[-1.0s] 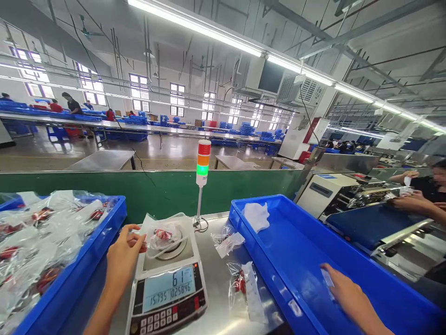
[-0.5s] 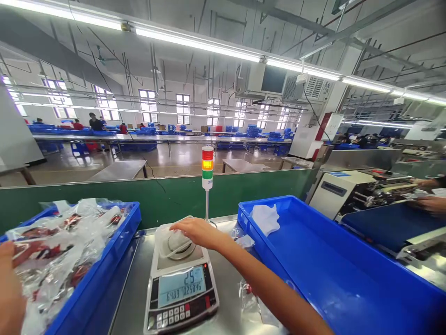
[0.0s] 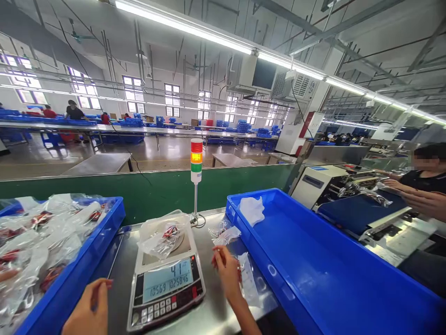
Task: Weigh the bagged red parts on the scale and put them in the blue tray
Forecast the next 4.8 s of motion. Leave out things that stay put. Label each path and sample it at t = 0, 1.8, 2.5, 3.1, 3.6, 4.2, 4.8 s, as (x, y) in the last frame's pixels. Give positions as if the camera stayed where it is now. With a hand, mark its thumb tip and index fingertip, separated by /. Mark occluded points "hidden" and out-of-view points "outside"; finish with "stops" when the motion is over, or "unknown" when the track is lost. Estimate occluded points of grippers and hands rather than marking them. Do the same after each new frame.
clear bag of red parts: (246, 277) (215, 279) outside (218, 315) (215, 307) (220, 298) (217, 304)
right hand: (213, 248)/(209, 251) (220, 295)/(222, 267) outside (231, 294)/(226, 314) (222, 319)/(219, 295) (224, 311)/(220, 297) (225, 298)/(219, 293)

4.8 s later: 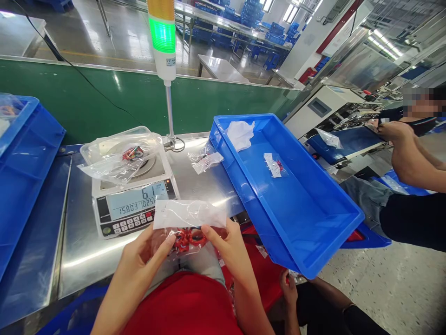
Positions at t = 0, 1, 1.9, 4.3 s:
clear bag of red parts: (188, 231) (190, 224) (189, 223) (211, 190)
clear bag of red parts: (274, 165) (274, 165) (274, 165) (282, 160)
left hand: (180, 233)/(178, 224) (188, 238)/(181, 224) (169, 230)/(172, 222) unknown
right hand: (199, 224)/(193, 216) (191, 234)/(197, 211) (194, 235)/(199, 214) (277, 156)/(281, 148)

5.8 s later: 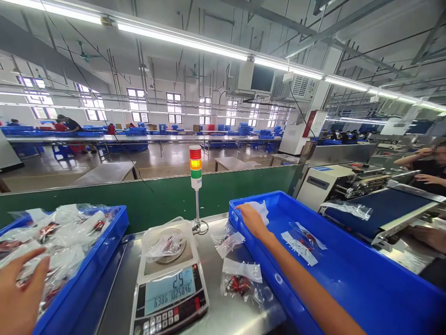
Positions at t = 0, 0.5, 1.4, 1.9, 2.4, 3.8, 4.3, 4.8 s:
clear bag of red parts: (309, 237) (305, 239) (302, 243) (167, 238) (164, 246) hidden hidden hidden
clear bag of red parts: (300, 248) (300, 248) (300, 248) (300, 248) (300, 248) (165, 243) stops
right hand: (243, 213)/(234, 210) (300, 247)/(297, 245) (306, 241)/(305, 247) (185, 232)/(182, 238) (278, 246)/(283, 242) (182, 231)/(169, 236) (237, 244)/(226, 235) (227, 249)/(224, 242)

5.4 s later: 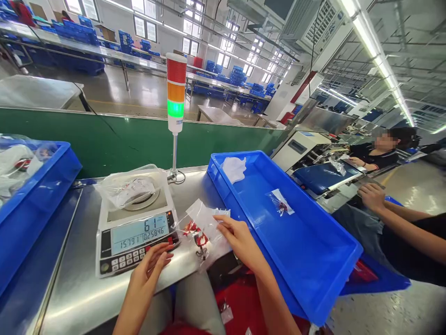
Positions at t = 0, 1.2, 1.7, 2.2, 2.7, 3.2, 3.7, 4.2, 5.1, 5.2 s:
clear bag of red parts: (203, 233) (175, 234) (178, 235) (177, 237) (173, 248) (163, 243) (163, 242) (162, 243) (173, 248) (173, 248)
left hand: (167, 249)/(169, 245) (171, 251)/(163, 246) (183, 255)/(166, 240) (178, 253)/(163, 233) (163, 248)/(158, 243) (170, 249)/(158, 240) (167, 247)/(155, 246) (168, 249)/(154, 245) (157, 242)/(156, 239) (160, 242)/(158, 238)
right hand: (216, 225)/(207, 221) (181, 262)/(179, 257) (191, 252)/(184, 252) (204, 221)/(195, 221) (190, 232)/(189, 225) (185, 233)/(181, 232) (177, 258)/(180, 240) (172, 256)/(182, 235) (183, 243)/(181, 228) (181, 244)/(180, 227)

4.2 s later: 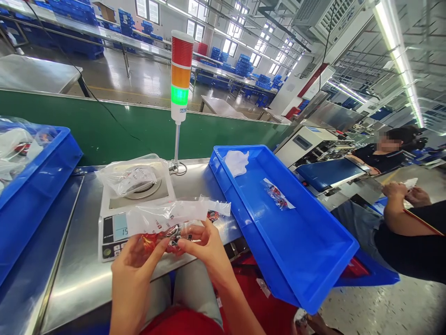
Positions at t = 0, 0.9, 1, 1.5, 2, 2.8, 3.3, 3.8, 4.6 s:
clear bag of red parts: (166, 230) (179, 230) (179, 229) (178, 231) (178, 230) (179, 240) (171, 229) (165, 242) (171, 234)
left hand: (169, 238)/(155, 233) (159, 230)/(157, 228) (161, 230)/(160, 227) (172, 233)/(163, 229) (168, 229)/(165, 230) (175, 231)/(171, 226) (173, 228)/(164, 225) (171, 242)/(158, 237) (154, 223)/(149, 245)
right hand: (173, 245)/(183, 224) (184, 232)/(183, 218) (183, 234)/(181, 217) (179, 237)/(179, 223) (186, 227)/(182, 221) (186, 226)/(189, 225) (180, 235)/(177, 235) (161, 252)/(167, 249) (202, 234)/(186, 245)

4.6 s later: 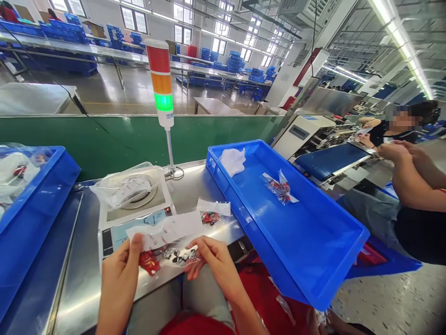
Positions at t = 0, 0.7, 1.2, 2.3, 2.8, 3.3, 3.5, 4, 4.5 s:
clear bag of red parts: (166, 242) (192, 233) (182, 229) (166, 178) (160, 179) (147, 178) (150, 183) (161, 186) (169, 190)
left hand: (147, 233)/(146, 255) (181, 237)/(173, 228) unknown
right hand: (195, 239)/(182, 251) (222, 230)/(211, 230) (212, 242)/(199, 231) (177, 169)/(194, 161) (161, 189)/(185, 153) (177, 231)/(171, 200) (167, 220)/(169, 212) (176, 216)/(172, 207) (161, 226)/(165, 214)

